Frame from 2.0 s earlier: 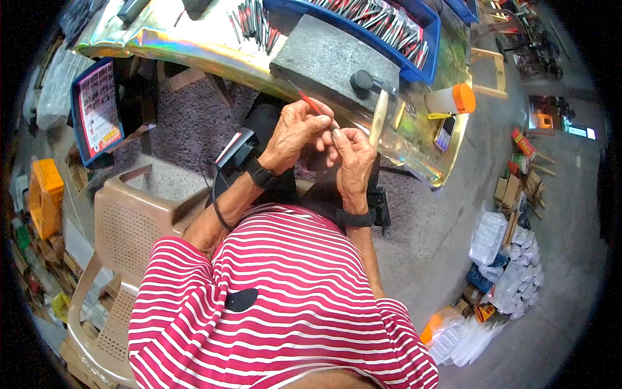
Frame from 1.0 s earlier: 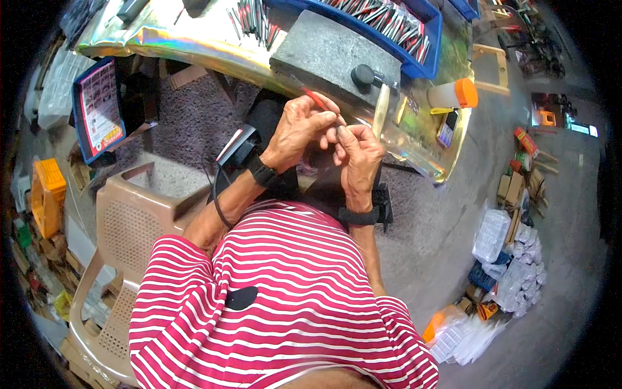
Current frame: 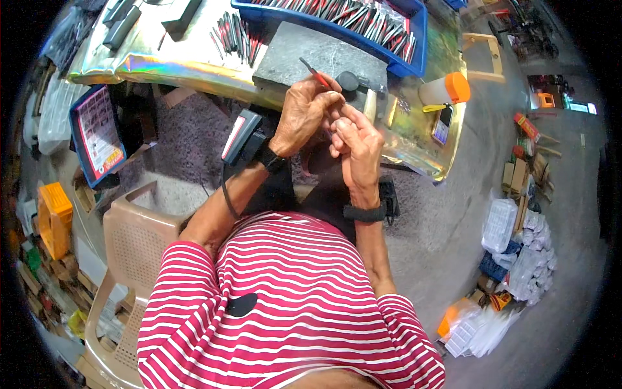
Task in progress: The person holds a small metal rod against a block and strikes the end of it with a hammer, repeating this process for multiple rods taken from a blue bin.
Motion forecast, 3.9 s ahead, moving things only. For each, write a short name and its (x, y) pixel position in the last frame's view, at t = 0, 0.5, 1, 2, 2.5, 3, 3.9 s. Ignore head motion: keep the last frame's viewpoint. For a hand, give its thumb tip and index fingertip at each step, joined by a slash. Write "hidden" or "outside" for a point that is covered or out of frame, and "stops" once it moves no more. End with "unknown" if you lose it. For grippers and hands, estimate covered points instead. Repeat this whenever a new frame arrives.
wooden-handled hammer: (370, 105) (370, 105) (370, 105) (370, 105) (369, 113) (415, 99) (425, 96)
red and black metal rod: (322, 81) (335, 60) (336, 59) (347, 64) (357, 73) (360, 75) (364, 73)
left hand: (338, 95)/(340, 94) (344, 73)/(347, 70) (346, 72)/(347, 71) (347, 77)/(350, 73) (345, 84)/(355, 77) (352, 80)/(357, 77) (356, 80)/(360, 74)
right hand: (342, 120)/(339, 104) (358, 127)/(354, 116) (376, 137)/(372, 128) (381, 139)/(380, 131) (357, 130)/(355, 132) (407, 121)/(399, 129) (420, 125)/(426, 121)

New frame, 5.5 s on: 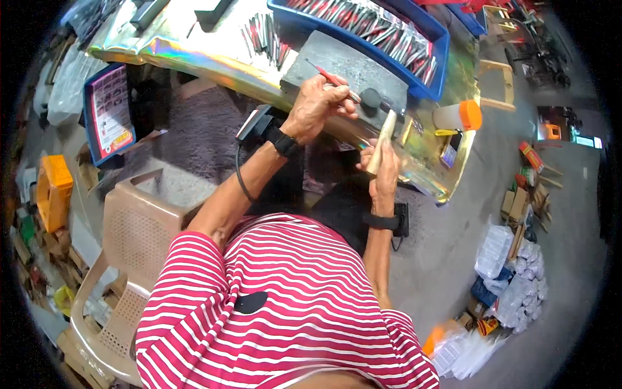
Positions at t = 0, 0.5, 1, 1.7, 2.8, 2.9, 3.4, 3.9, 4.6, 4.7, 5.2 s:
red and black metal rod: (334, 81) (352, 32) hidden hidden hidden hidden hidden hidden hidden hidden hidden
red and black metal rod: hidden hidden hidden hidden (236, 42) (234, 42) (236, 65) (285, 89) (328, 94) (329, 94) (340, 102)
left hand: (347, 87)/(347, 85) (358, 46)/(354, 48) (387, 45)/(384, 40) (349, 31)/(351, 28) (238, 44)/(230, 41) (239, 44)/(232, 38) (241, 71)/(247, 63) (292, 97)/(299, 92) (341, 110)/(343, 104) (343, 107)/(345, 103) (348, 106)/(355, 106)
right hand: (389, 140)/(372, 141) (390, 163)/(377, 162) (361, 181)/(360, 182) (363, 181)/(361, 181) (419, 159)/(414, 160) (421, 153)/(417, 154) (415, 136)/(415, 135) (414, 130)/(416, 133) (415, 141)/(415, 141) (411, 138)/(414, 136) (374, 134)/(373, 126)

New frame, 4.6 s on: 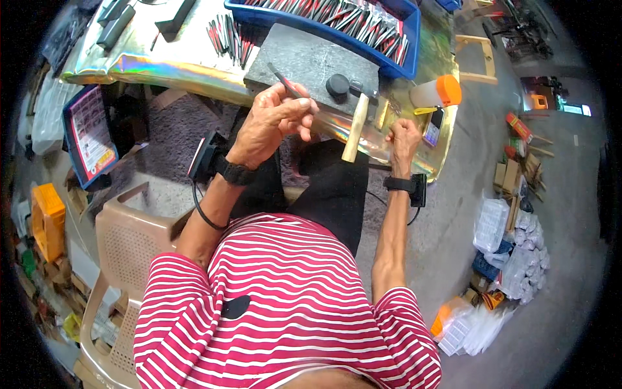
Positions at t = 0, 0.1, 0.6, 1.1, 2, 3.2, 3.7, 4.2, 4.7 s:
red and black metal rod: (290, 87) (291, 86) (304, 92) (306, 99) (308, 95) (308, 91) (319, 72) (330, 60) (330, 60)
left hand: (305, 101)/(308, 94) (307, 98)/(309, 93) (312, 96)/(319, 95) (316, 103)/(323, 99) (322, 109)/(324, 106) (324, 106)/(326, 102) (329, 86)/(330, 84) (338, 70)/(338, 69) (338, 71)/(337, 70)
right hand: (394, 123)/(394, 122) (389, 120)/(391, 118) (343, 121)/(341, 113) (341, 123)/(342, 115) (335, 124)/(341, 119) (332, 120)/(337, 118) (337, 110)/(342, 106) (367, 136)/(370, 131) (375, 143)/(375, 137)

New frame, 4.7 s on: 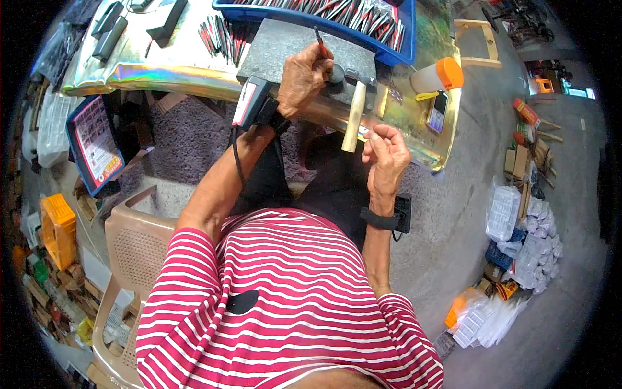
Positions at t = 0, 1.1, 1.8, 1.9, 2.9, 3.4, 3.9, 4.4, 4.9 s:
wooden-handled hammer: (357, 107) (357, 107) (357, 107) (357, 107) (414, 83) (427, 73) (415, 93) (361, 115) (359, 116)
red and black metal rod: (324, 51) (323, 50) (327, 51) (330, 52) (343, 66) (347, 63) (346, 66) (333, 42) outside
left hand: (333, 62)/(332, 60) (330, 62)/(330, 60) (333, 62)/(332, 58) (334, 64)/(333, 58) (336, 75)/(341, 65) (336, 75)/(342, 63) (340, 74)/(341, 67) (336, 53)/(336, 44) (328, 1)/outside
right hand: (376, 132)/(376, 127) (363, 136)/(363, 133) (360, 135)/(356, 134) (362, 134)/(357, 134) (411, 109)/(405, 114) (424, 104)/(423, 107) (403, 113)/(406, 116) (363, 117)/(351, 126) (361, 133)/(348, 137)

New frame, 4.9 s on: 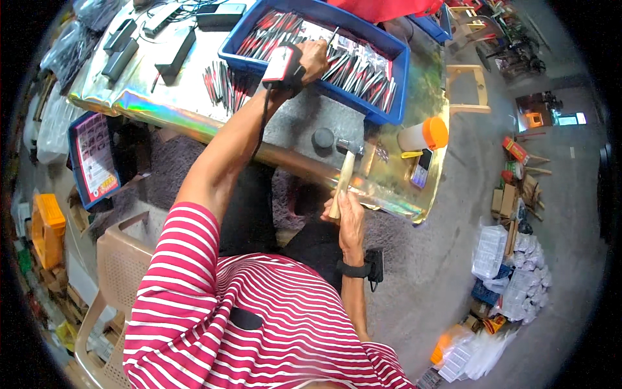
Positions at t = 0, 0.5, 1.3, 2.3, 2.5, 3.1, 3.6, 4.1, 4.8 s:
red and black metal rod: hidden hidden hidden (200, 94) (195, 93) (198, 106) (248, 128) (286, 146) (299, 166)
left hand: (327, 56)/(320, 53) (315, 59)/(314, 54) (216, 91)/(205, 87) (199, 94)/(203, 86) (195, 95)/(199, 91) (203, 116)/(205, 111) (248, 142)/(256, 124) (289, 164)/(293, 151) (304, 172)/(308, 163)
right hand: (346, 192)/(333, 194) (349, 193)/(334, 196) (356, 193)/(340, 196) (383, 163)/(381, 162) (385, 157)/(382, 161) (378, 159)/(383, 167) (381, 169)/(380, 169) (381, 169)/(384, 171) (343, 177)/(342, 178)

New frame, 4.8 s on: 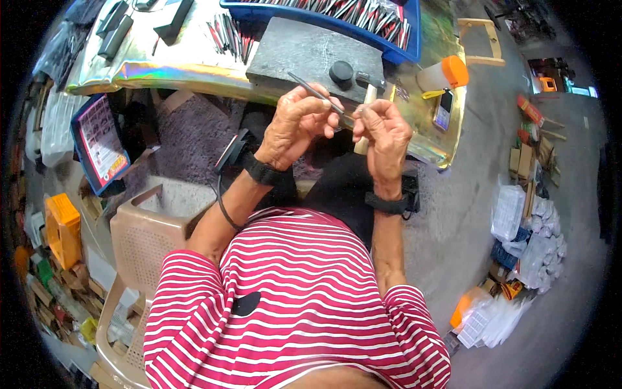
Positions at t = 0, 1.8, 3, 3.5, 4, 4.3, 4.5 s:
red and black metal rod: (320, 96) (308, 99) (313, 95) (317, 88) (314, 88) stops
right hand: (368, 107)/(367, 109) (352, 113)/(351, 117) (351, 114)/(347, 115) (352, 115)/(347, 108) (345, 117)/(341, 107) stops

